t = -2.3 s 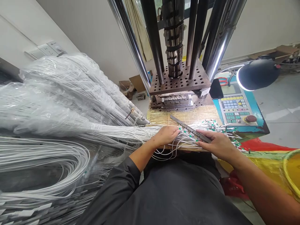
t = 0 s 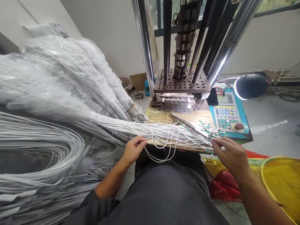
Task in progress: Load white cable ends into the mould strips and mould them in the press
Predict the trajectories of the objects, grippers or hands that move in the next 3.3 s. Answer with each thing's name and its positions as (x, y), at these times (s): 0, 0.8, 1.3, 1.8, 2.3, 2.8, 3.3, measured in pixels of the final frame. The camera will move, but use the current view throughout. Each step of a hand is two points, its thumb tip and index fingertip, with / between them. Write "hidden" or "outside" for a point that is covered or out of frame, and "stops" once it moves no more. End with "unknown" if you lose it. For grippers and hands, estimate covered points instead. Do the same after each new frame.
left hand: (148, 141)/(148, 142) (198, 134)/(194, 137) (191, 131)/(188, 133) (191, 131)/(189, 133) (189, 130)/(188, 131) (188, 131)/(187, 127) (142, 156)/(144, 162)
right hand: (209, 139)/(206, 135) (210, 133)/(207, 128) (195, 129)/(193, 131) (195, 129)/(193, 132) (194, 128)/(193, 131) (192, 128)/(192, 130) (195, 116)/(194, 110)

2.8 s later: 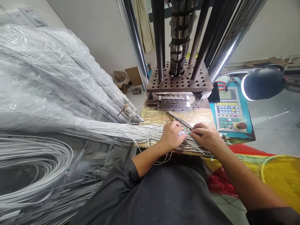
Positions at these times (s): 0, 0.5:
left hand: (186, 135)/(185, 131) (136, 164)/(138, 168)
right hand: (191, 132)/(190, 134) (194, 119)/(193, 111)

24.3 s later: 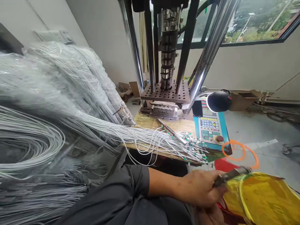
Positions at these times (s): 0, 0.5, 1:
air blow gun with orange hose: (230, 176) outside hidden
left hand: (236, 202)/(235, 179) (213, 209)/(212, 210) (149, 126)/(148, 119)

